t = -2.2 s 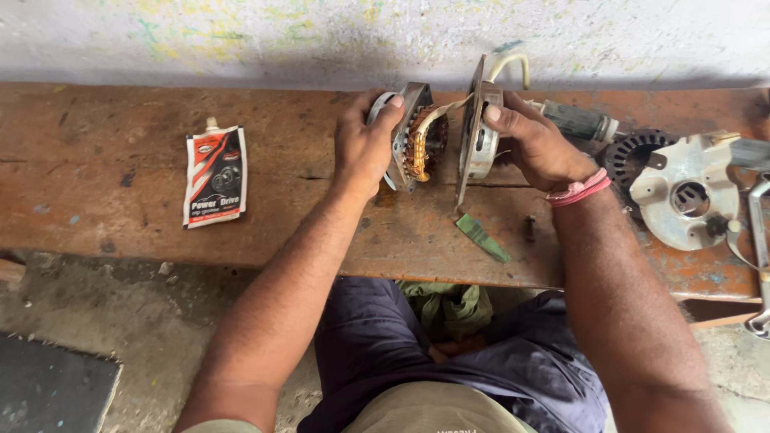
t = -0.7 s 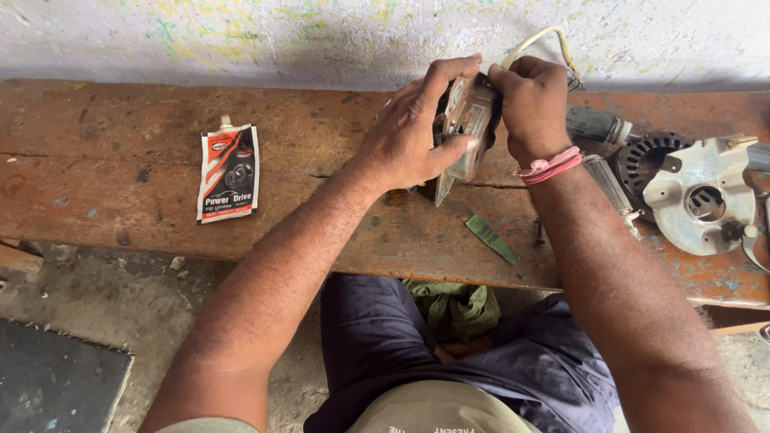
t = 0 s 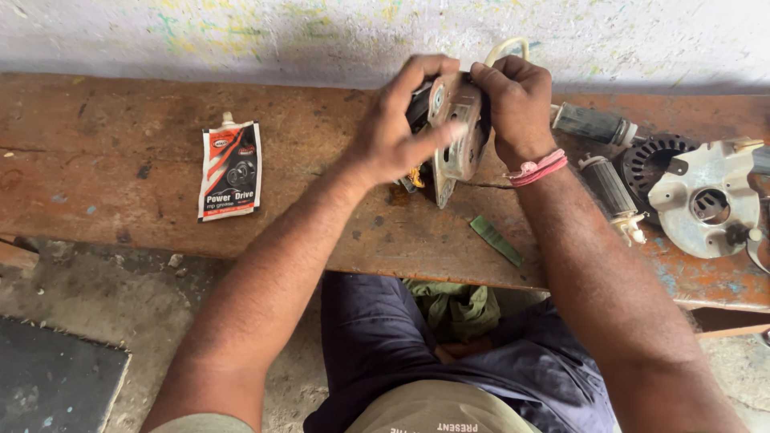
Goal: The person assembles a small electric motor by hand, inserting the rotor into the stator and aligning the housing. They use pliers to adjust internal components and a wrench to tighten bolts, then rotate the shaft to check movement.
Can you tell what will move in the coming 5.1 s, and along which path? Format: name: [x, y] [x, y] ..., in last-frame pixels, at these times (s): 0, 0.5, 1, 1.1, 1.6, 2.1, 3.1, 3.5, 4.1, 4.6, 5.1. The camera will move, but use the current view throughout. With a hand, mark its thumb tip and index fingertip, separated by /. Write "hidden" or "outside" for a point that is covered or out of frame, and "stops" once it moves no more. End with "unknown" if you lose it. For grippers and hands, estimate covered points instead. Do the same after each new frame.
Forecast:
motor stator with copper windings: [417, 142] [405, 161] [392, 165] [391, 169] [392, 172] [389, 144] [370, 131] [361, 139] [361, 139] [361, 139] [374, 145]
motor end cover with triangular flange: [458, 132] [452, 129] [443, 140] [442, 141] [440, 148] [441, 132] [416, 96] [408, 98] [418, 104] [407, 115] [402, 118]
left hand: [455, 129]/[450, 63] [440, 127]/[449, 63] [433, 111]/[441, 78] [434, 112]/[440, 79] [424, 104]/[433, 84] [388, 127]/[396, 87] [353, 82]/[387, 78] outside [449, 34]/[435, 24] [413, 24]/[407, 24] [412, 52]/[402, 48]
right hand: [480, 70]/[481, 82] [484, 60]/[489, 77] [467, 68]/[476, 84] [469, 62]/[470, 78] [431, 122]/[471, 67] [428, 145]/[470, 74] [407, 148]/[444, 52] [394, 154]/[426, 62] [405, 153]/[424, 70] [418, 168]/[411, 89] [413, 179]/[407, 92]

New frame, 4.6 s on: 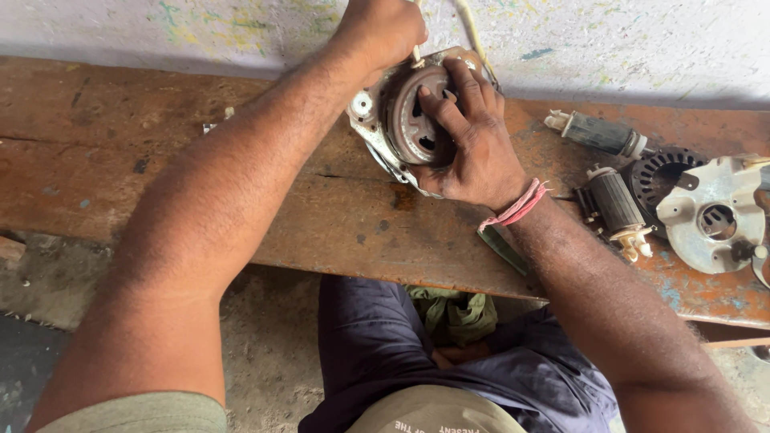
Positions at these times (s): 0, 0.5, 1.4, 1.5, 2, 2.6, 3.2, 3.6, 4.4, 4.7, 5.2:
motor stator with copper windings: [385, 156] [392, 154] [402, 151] [400, 147] [423, 118] [414, 131] [437, 120] [442, 125] [457, 134] [462, 133] [464, 140]
motor end cover with triangular flange: [419, 117] [415, 120] [444, 112] [445, 115] [473, 113] [465, 116] [511, 107] [498, 109] [496, 112] [497, 115] [500, 125]
left hand: [424, 29]/[418, 29] [424, 57]/[414, 52] [400, 82]/[416, 83] [399, 76]/[417, 78] [414, 104]/[429, 68] [409, 107]/[429, 72] [446, 112]/[444, 69] [452, 121]/[445, 70] [485, 134]/[479, 84] [480, 136]/[482, 87] [464, 140]/[484, 92]
right hand: [427, 167]/[423, 93] [422, 177]/[421, 96] [434, 166]/[451, 80] [434, 169]/[456, 80] [473, 164]/[497, 63] [457, 147]/[491, 72] [526, 116]/[518, 58] [497, 124]/[518, 60] [503, 140]/[518, 71] [503, 146]/[520, 73] [498, 159]/[519, 83]

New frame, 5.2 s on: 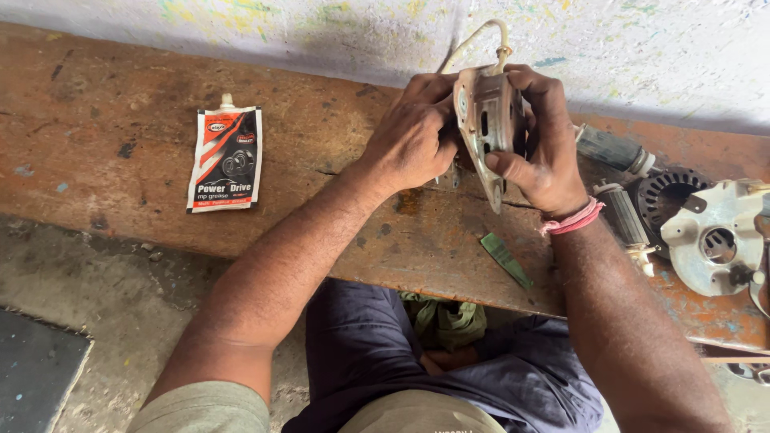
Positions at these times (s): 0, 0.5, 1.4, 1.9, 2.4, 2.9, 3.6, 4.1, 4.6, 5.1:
motor stator with copper windings: [455, 138] [443, 138] [437, 137] [434, 138] [449, 132] [472, 132] [483, 112] [481, 118] [468, 112] [446, 117]
motor end cover with triangular flange: [491, 125] [483, 127] [481, 132] [477, 127] [488, 135] [507, 135] [519, 115] [520, 120] [512, 107] [490, 103]
left hand: [453, 139]/[475, 91] [461, 139]/[468, 98] [469, 128]/[474, 93] [464, 113]/[458, 76] [462, 138]/[457, 75] [484, 135]/[479, 71] [509, 90]/[511, 50] [505, 90]/[509, 49] [468, 63]/[487, 49] [453, 56]/[481, 52]
right hand: [488, 160]/[512, 83] [479, 167]/[510, 92] [474, 167]/[511, 94] [466, 155]/[507, 85] [515, 93]/[514, 96] [529, 80]/[521, 81] [549, 56]/[556, 69] [543, 56]/[548, 71] [504, 140]/[531, 55] [484, 140]/[518, 69]

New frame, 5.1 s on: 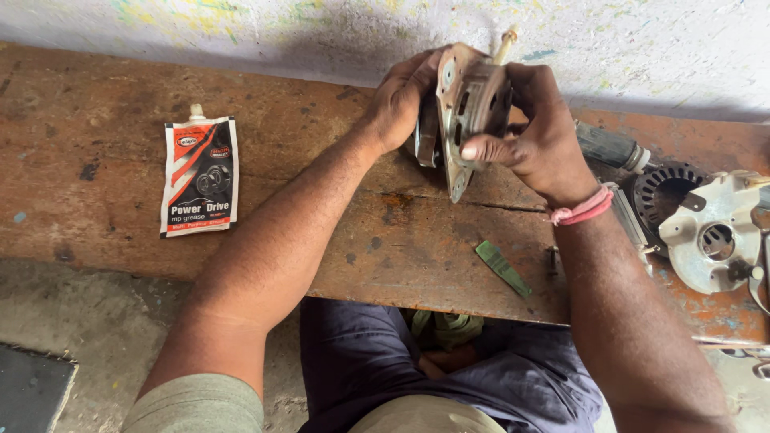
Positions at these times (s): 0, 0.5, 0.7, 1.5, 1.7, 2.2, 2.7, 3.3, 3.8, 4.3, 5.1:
left hand: [431, 62]/[461, 53] [425, 66]/[455, 59] [428, 65]/[453, 61] [428, 72]/[455, 74] [427, 78]/[454, 75] [434, 74]/[455, 64] [437, 78]/[454, 58] [439, 79]/[457, 65] [436, 78]/[457, 65] [431, 73]/[454, 65] [431, 69]/[459, 71]
right hand: [468, 156]/[501, 74] [461, 161]/[505, 67] [456, 150]/[508, 72] [459, 150]/[501, 77] [459, 167]/[500, 79] [461, 161]/[500, 67] [512, 134]/[513, 77] [471, 184]/[504, 66] [466, 186]/[506, 67] [459, 185]/[500, 70] [442, 169]/[497, 60]

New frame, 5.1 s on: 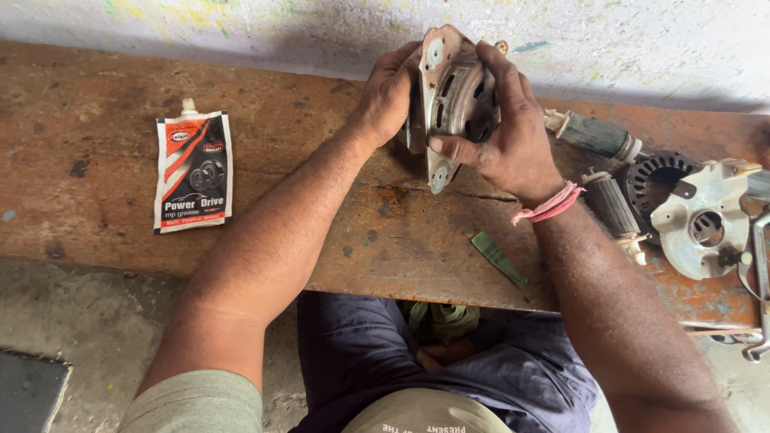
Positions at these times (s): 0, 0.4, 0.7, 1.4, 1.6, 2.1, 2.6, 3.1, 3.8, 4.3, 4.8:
motor end cover with triangular flange: [458, 102] [452, 103] [449, 107] [451, 109] [448, 110] [448, 106] [439, 107] stops
left hand: [421, 54]/[449, 57] [413, 51]/[444, 58] [414, 56]/[444, 62] [405, 59]/[436, 73] [409, 55]/[429, 61] [452, 132]/[425, 70] [439, 133]/[420, 82] [435, 126]/[427, 93] [425, 130]/[420, 94] [430, 125]/[422, 90] [429, 123]/[423, 89]
right hand: [434, 152]/[486, 44] [427, 152]/[480, 41] [424, 157]/[476, 49] [415, 160]/[476, 48] [413, 166]/[464, 55] [412, 155]/[490, 51] [410, 168]/[466, 55] [424, 149]/[483, 44] [472, 114]/[471, 71] [474, 111]/[469, 76] [472, 115]/[472, 70]

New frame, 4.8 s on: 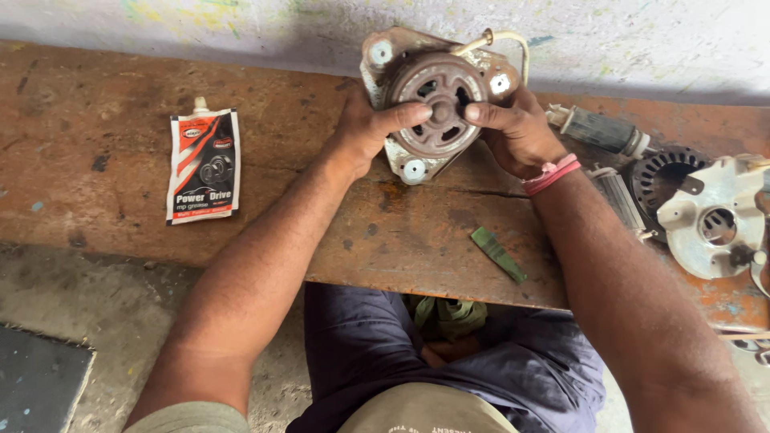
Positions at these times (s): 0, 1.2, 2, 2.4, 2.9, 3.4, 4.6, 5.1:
motor end cover with triangular flange: [438, 105] [440, 105] [467, 113] [470, 112] [454, 113] [454, 112] [449, 98] [435, 102]
left hand: [422, 118]/[420, 86] [429, 132]/[429, 93] [459, 145]/[438, 63] [462, 145]/[435, 57] [440, 143]/[431, 84] [443, 139]/[428, 75] [378, 76]/[387, 59] [396, 48]/[436, 52]
right hand: [467, 110]/[470, 66] [481, 110]/[495, 58] [549, 39]/[538, 48] [547, 30]/[536, 42] [488, 113]/[493, 81] [488, 117]/[491, 94] [418, 150]/[486, 35] [398, 132]/[449, 43]

